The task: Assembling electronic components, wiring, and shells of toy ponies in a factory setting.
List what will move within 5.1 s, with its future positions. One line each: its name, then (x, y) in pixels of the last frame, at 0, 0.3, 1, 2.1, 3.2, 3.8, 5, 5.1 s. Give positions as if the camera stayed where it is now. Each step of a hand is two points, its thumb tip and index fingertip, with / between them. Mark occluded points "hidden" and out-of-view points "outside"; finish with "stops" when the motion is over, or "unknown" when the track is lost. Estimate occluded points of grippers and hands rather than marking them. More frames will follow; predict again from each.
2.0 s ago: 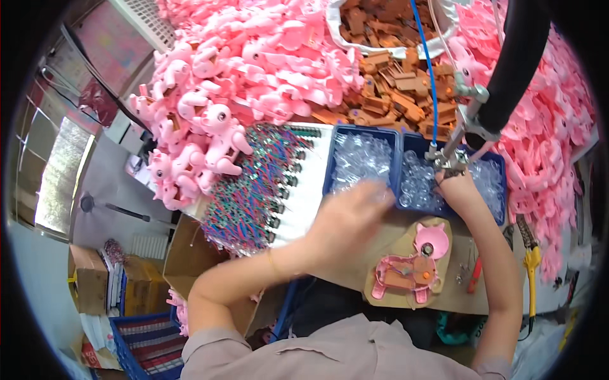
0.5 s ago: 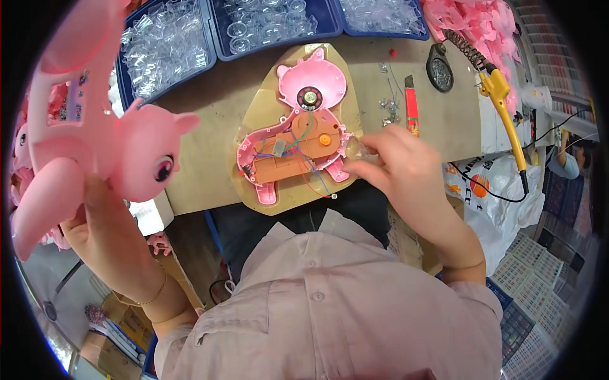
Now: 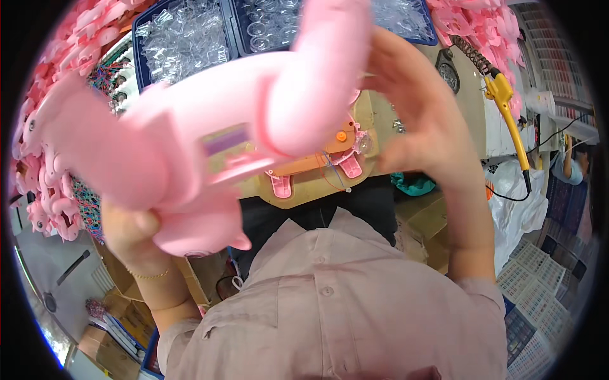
pink pony shell half with eye and legs: (205, 138) (190, 158) (196, 142) (279, 132) (292, 121) (341, 116) (332, 131) (316, 127)
left hand: (128, 201)/(138, 126) (113, 224)/(133, 158) (192, 164)/(196, 139) (292, 164)/(271, 140) (277, 177)/(276, 142) (281, 156)/(276, 143) (306, 184)/(319, 161) (305, 184)/(321, 160)
right hand: (350, 150)/(344, 46) (253, 224)/(244, 172) (333, 195)/(318, 183) (303, 157)/(302, 147) (366, 125)/(361, 104) (351, 152)/(316, 103) (327, 161)/(310, 105) (320, 160)/(294, 91)

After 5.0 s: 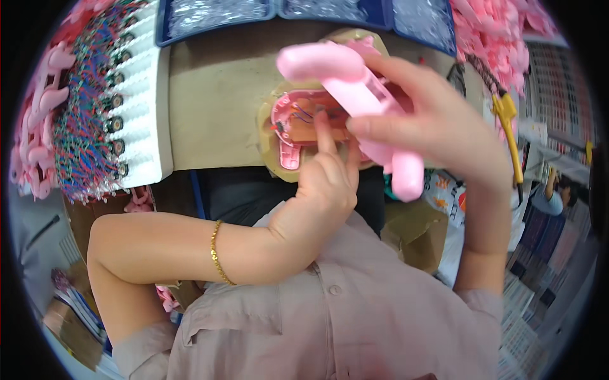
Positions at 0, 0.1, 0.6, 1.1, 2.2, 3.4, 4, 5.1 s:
pink pony shell half with gearbox and speaker fitted: (309, 122) (309, 122) (309, 122) (309, 122) (309, 122) (309, 122) (363, 137) (413, 166)
pink pony shell half with eye and legs: (366, 103) (354, 94) (332, 114) (325, 116) (351, 95) (352, 97) (339, 107) (423, 117)
left hand: (316, 159)/(334, 137) (314, 159)/(336, 137) (291, 207)/(312, 185) (271, 161)/(273, 132) (339, 146)/(346, 90) (338, 140)/(346, 85) (342, 143)/(325, 88) (359, 154)/(373, 98)
right hand: (359, 130)/(345, 75) (352, 128)/(336, 55) (362, 144)/(313, 89) (363, 148)/(310, 93) (393, 83)/(391, 81) (401, 2)/(382, 19) (326, 42)/(332, 38) (562, 145)/(476, 103)

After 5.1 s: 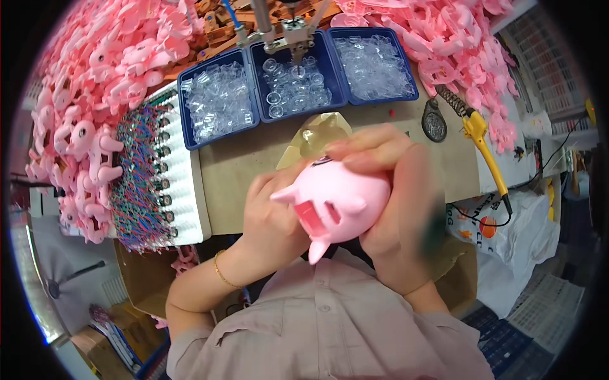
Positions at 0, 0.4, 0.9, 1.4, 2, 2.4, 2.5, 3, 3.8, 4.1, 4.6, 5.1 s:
pink pony shell half with gearbox and speaker fitted: (344, 220) (380, 212) (383, 174) (372, 229) (316, 184) (366, 208) (360, 231) (341, 293) (354, 281) (359, 196) (324, 185) (249, 205)
pink pony shell half with eye and legs: (335, 188) (339, 199) (328, 219) (321, 201) (244, 204) (324, 217) (323, 230) (313, 286) (316, 274) (307, 208) (230, 247) (197, 270)
clear plastic dome: hidden hidden hidden hidden (289, 192) (366, 230) (353, 253) (326, 321) (331, 309) (343, 210) (218, 183) (219, 247)
left hand: (324, 216)/(319, 178) (318, 250)/(316, 184) (314, 250)/(273, 179) (328, 230)/(325, 163) (265, 232)/(283, 186) (306, 231)/(303, 190) (307, 227)/(313, 197) (312, 295)/(334, 263) (319, 275)/(332, 254) (303, 242)/(313, 187) (194, 228)/(249, 202) (237, 293)/(221, 252)
right hand: (428, 168)/(349, 172) (361, 269)/(356, 158) (442, 223)/(409, 118) (320, 312)/(301, 186) (327, 235)/(311, 203) (371, 206)/(326, 205) (362, 232)/(326, 223) (339, 294)/(317, 269) (334, 274)/(312, 259) (343, 162)/(307, 178) (280, 296)/(270, 260) (240, 288)/(232, 252)

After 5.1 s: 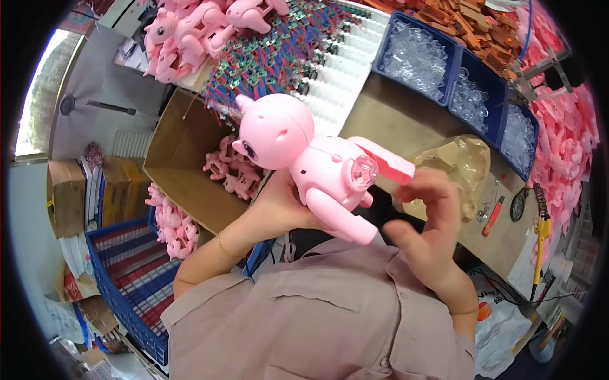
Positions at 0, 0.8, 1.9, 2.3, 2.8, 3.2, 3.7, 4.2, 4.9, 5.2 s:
empty pink pony shell half: hidden hidden (561, 164) (444, 179) (454, 175) stops
orange gearbox: hidden hidden hidden outside (452, 144) (475, 172) (470, 204) (466, 187) (463, 180) (463, 180)
coloured wire harness with circuit board and speaker: hidden hidden hidden hidden hidden hidden hidden hidden (315, 22) (362, 69)
left hand: (350, 227)/(354, 176) (254, 174)/(253, 171) (425, 11)/(425, 10) outside (433, 130)/(427, 123) (458, 181)/(448, 147) (425, 216)/(450, 188) (444, 203)/(456, 171) (322, 27)/(312, 19) (349, 24)/(360, 24)
right hand: (382, 224)/(408, 186) (461, 207)/(458, 206) (551, 150)/(576, 149) (416, 210)/(433, 165) (453, 188)/(461, 173) (471, 197)/(484, 189) (471, 229)/(482, 199) (475, 205)/(483, 177) (498, 209)/(504, 190) (465, 208)/(473, 172)

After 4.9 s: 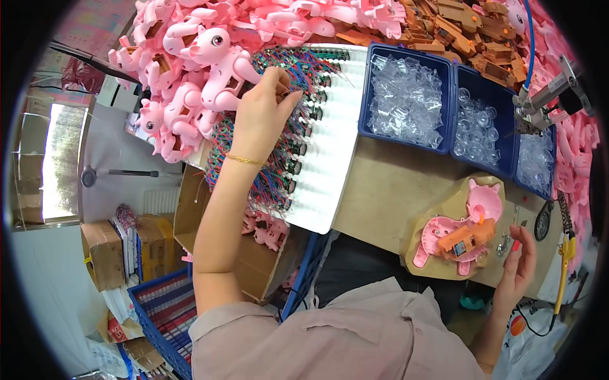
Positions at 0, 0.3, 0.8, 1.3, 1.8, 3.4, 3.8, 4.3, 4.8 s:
coloured wire harness with circuit board and speaker: (288, 90) (327, 182) (465, 247) (434, 265) (429, 269) (410, 287) (430, 196) (434, 204) (415, 221)
left hand: (297, 94)/(284, 87) (299, 132)/(316, 119) (433, 261)/(444, 226) (424, 256)/(438, 220) (427, 270)/(436, 253) (397, 289)/(397, 291) (436, 222)/(437, 211) (435, 229)/(435, 222) (414, 251)/(414, 245)
right hand: (513, 253)/(521, 227) (462, 285)/(473, 245) (497, 218)/(496, 205) (445, 314)/(447, 305) (438, 284)/(430, 275) (440, 263)/(435, 251) (471, 241)/(502, 212) unknown

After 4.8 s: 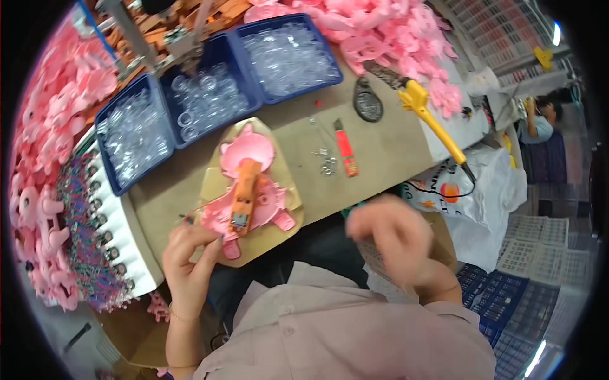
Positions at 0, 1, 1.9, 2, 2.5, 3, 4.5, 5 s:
coloured wire harness with circuit board and speaker: (195, 218) (210, 218) (209, 217) (208, 217) (204, 219) (226, 209) (223, 227) (245, 228)
yellow soldering gun: (414, 98) (340, 278) (288, 276) (292, 277) (302, 267) (309, 254) (335, 231) (357, 222)
left hand: (219, 242)/(213, 238) (243, 230)/(239, 230) (246, 229)/(242, 232) (248, 230)/(243, 233) (243, 231)/(239, 230) (243, 223)/(235, 225) (237, 238)/(210, 190) (249, 235)/(244, 230)
right hand: (377, 230)/(375, 218) (388, 291)/(394, 238) (352, 281)/(329, 250) (355, 283)/(334, 248) (357, 284)/(369, 235) (379, 268)/(377, 207) (376, 265)/(408, 217) (386, 260)/(418, 207)

